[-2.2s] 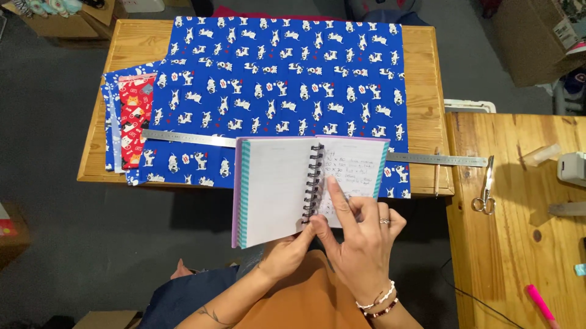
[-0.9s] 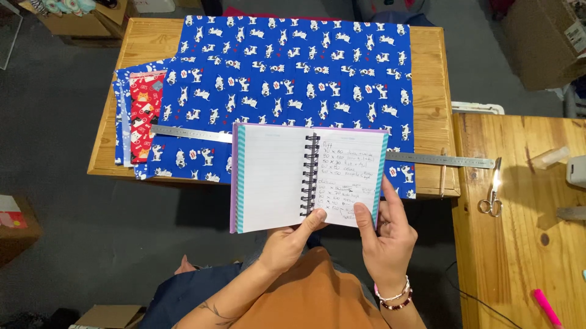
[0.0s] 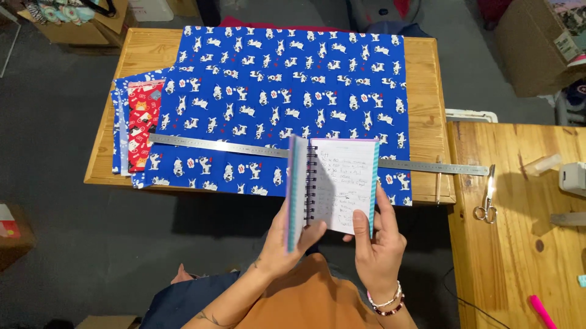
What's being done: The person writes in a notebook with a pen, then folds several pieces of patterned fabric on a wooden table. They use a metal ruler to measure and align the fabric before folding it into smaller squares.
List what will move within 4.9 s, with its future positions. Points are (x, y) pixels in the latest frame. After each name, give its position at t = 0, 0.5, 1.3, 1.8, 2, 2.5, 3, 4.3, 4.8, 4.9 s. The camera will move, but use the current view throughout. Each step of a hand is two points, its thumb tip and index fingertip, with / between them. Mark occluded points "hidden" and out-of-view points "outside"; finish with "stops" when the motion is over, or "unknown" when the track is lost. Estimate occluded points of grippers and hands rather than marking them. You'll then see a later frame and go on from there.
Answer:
purple spiral notebook: (328, 187) (327, 192) (463, 151) (487, 148) stops
long metal ruler: (282, 153) (282, 153) (282, 153) (282, 153) (282, 153) (321, 161) (323, 142) (416, 130) stops
blue dog-print fabric: (282, 108) (282, 108) (282, 108) (282, 108) (282, 108) (282, 108) (282, 108) (280, 113) (262, 104) (251, 101)
left hand: (324, 224)/(314, 180) (288, 275)/(290, 179) (337, 232)/(334, 190) (316, 212)/(314, 187) (295, 213)/(292, 187) (272, 215)/(268, 193) (283, 213)/(286, 194) (271, 193)/(268, 172) (271, 189)/(265, 170) (267, 172)/(263, 161)
right hand: (357, 217)/(380, 186) (370, 227)/(375, 197) (453, 163)/(456, 158) (462, 158)/(470, 162) (387, 159)/(390, 154) (336, 165)/(334, 157) (344, 143)/(343, 148) (394, 167)/(408, 163) (343, 121)/(352, 120) (300, 107)/(310, 96)

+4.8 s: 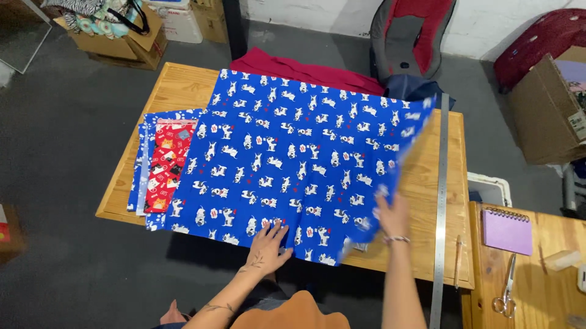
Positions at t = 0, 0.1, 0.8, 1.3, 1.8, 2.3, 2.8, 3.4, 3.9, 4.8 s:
blue dog-print fabric: (295, 163) (287, 161) (252, 154) (255, 159) (283, 157) (355, 153) (381, 195) (375, 227) (379, 215) (398, 197)
left hand: (292, 248)/(288, 226) (293, 235)/(287, 218) (194, 162)/(184, 158) (198, 160)/(185, 148) (257, 127)/(260, 125) (293, 153)/(299, 126) (271, 137)/(295, 151) (317, 146)/(333, 158) (306, 157)/(309, 156) (353, 176)/(356, 171)
right hand: (376, 193)/(383, 190) (337, 177)/(346, 165) (300, 173)/(304, 171) (296, 162)/(301, 163) (315, 125)/(326, 119) (396, 108)/(402, 115) (515, 179)/(511, 186) (540, 268)/(543, 271) (517, 267)/(522, 267) (453, 175)/(461, 174)

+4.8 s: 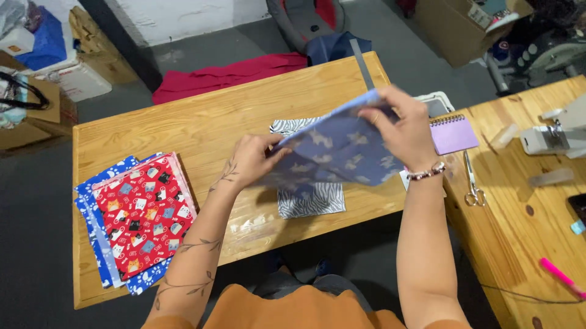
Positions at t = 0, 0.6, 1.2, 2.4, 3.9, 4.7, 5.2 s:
blue dog-print fabric: (334, 151) (249, 155) (245, 170) (133, 126) stops
zebra-print fabric: (309, 194) (309, 194) (309, 194) (309, 194) (310, 165) (333, 186) (344, 128)
stack of red cat-print and blue paw-print fabrics: (139, 219) (139, 219) (139, 219) (149, 212) (121, 250) stops
left hand: (285, 152)/(287, 146) (229, 156)/(245, 165) (207, 171)/(204, 171) (128, 157)/(102, 148) (302, 187)/(299, 195) (341, 181)/(328, 182) (241, 209)/(214, 208)
right hand: (356, 111)/(362, 107) (286, 162)/(284, 119) (241, 133)/(236, 124) (205, 195)/(207, 189) (311, 201)/(309, 194) (336, 206)/(340, 195) (411, 143)/(421, 137)

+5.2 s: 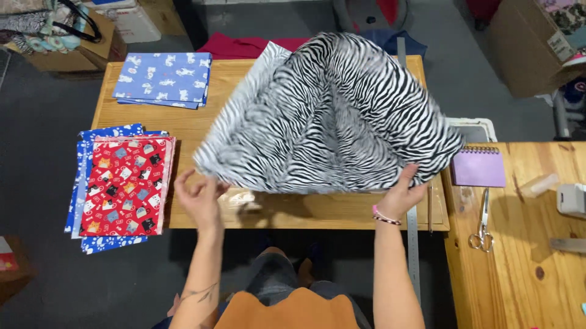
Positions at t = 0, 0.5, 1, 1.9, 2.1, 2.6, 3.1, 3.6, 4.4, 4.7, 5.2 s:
long metal ruler: (412, 218) (412, 218) (412, 218) (412, 218) (412, 218) (412, 218) (412, 218) (412, 218) (425, 213) (414, 229) (412, 228)
zebra-print fabric: (328, 123) (338, 144) (316, 136) (263, 131) (263, 131) (263, 131) (267, 128) (267, 143) stops
left hand: (219, 179)/(194, 171) (290, 194)/(274, 185) (186, 142)/(180, 135) (253, 176)/(234, 142) (248, 176)/(235, 141) (188, 143)/(163, 128) (157, 112)/(147, 108) (244, 179)/(237, 151) (305, 235)/(305, 203) (299, 239)/(305, 205) (296, 240)/(305, 205)
right hand: (413, 162)/(427, 158) (400, 159)/(399, 157) (447, 128)/(443, 141) (311, 176)/(334, 156) (306, 171)/(330, 153) (307, 169)/(334, 153) (299, 164)/(328, 149) (311, 171)/(335, 154) (414, 267)/(427, 258) (405, 287)/(416, 277) (399, 281)/(413, 270)

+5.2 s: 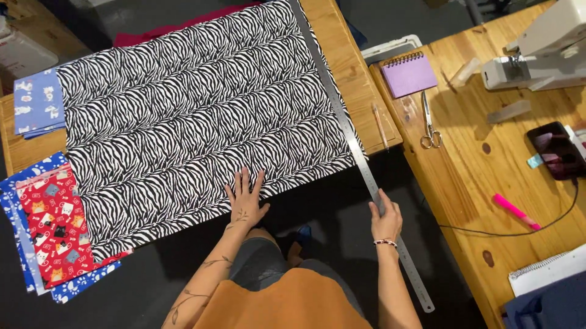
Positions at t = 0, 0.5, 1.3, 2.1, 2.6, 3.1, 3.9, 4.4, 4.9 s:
long metal ruler: (354, 146) (352, 150) (261, 174) (250, 174) (254, 169) stops
left hand: (267, 206)/(261, 170) (271, 201)/(261, 172) (151, 221)/(158, 220) (93, 230)/(96, 236) (93, 231)/(86, 232) (90, 231)/(84, 232) (88, 231)/(84, 231) (92, 230)/(85, 230) (93, 230)/(88, 233)
right hand: (371, 205)/(380, 191) (370, 201)/(377, 193) (323, 158)/(321, 150) (334, 149)/(327, 142) (299, 167)/(305, 148) (298, 167)/(302, 149) (298, 167)/(302, 148) (298, 168)/(300, 148) (302, 158)/(300, 146)

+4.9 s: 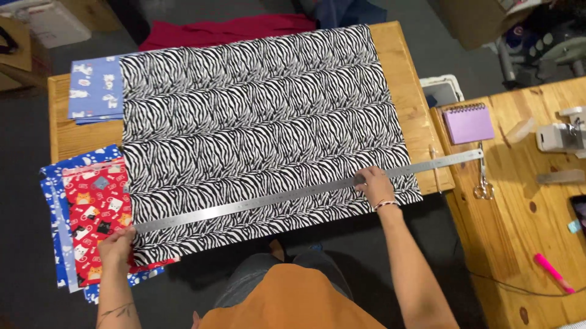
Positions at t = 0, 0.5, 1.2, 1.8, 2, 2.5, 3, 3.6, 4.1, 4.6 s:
purple spiral notebook: (469, 123) (469, 123) (469, 123) (469, 123) (468, 119) (413, 105) (277, 171) (223, 198) (183, 218) (179, 221)
long metal ruler: (311, 190) (304, 183) (422, 164) (386, 98) stops
zebra-print fabric: (266, 139) (266, 139) (271, 141) (280, 128) stops
left hand: (134, 229)/(128, 231) (130, 224)/(130, 231) (170, 203)/(136, 197) (281, 176)/(263, 164) (311, 171)/(297, 158) (371, 160)/(358, 148) (259, 177)/(277, 156) (129, 261)/(175, 205) (116, 267)/(158, 217) (108, 283)/(159, 217)
right hand: (357, 187)/(357, 175) (355, 170)/(358, 172) (415, 181)/(425, 172) (442, 141)/(457, 140) (439, 122)/(465, 116) (432, 119)/(433, 115) (310, 206)/(312, 154) (285, 177)/(272, 165) (201, 277)/(195, 244) (180, 305)/(169, 240)

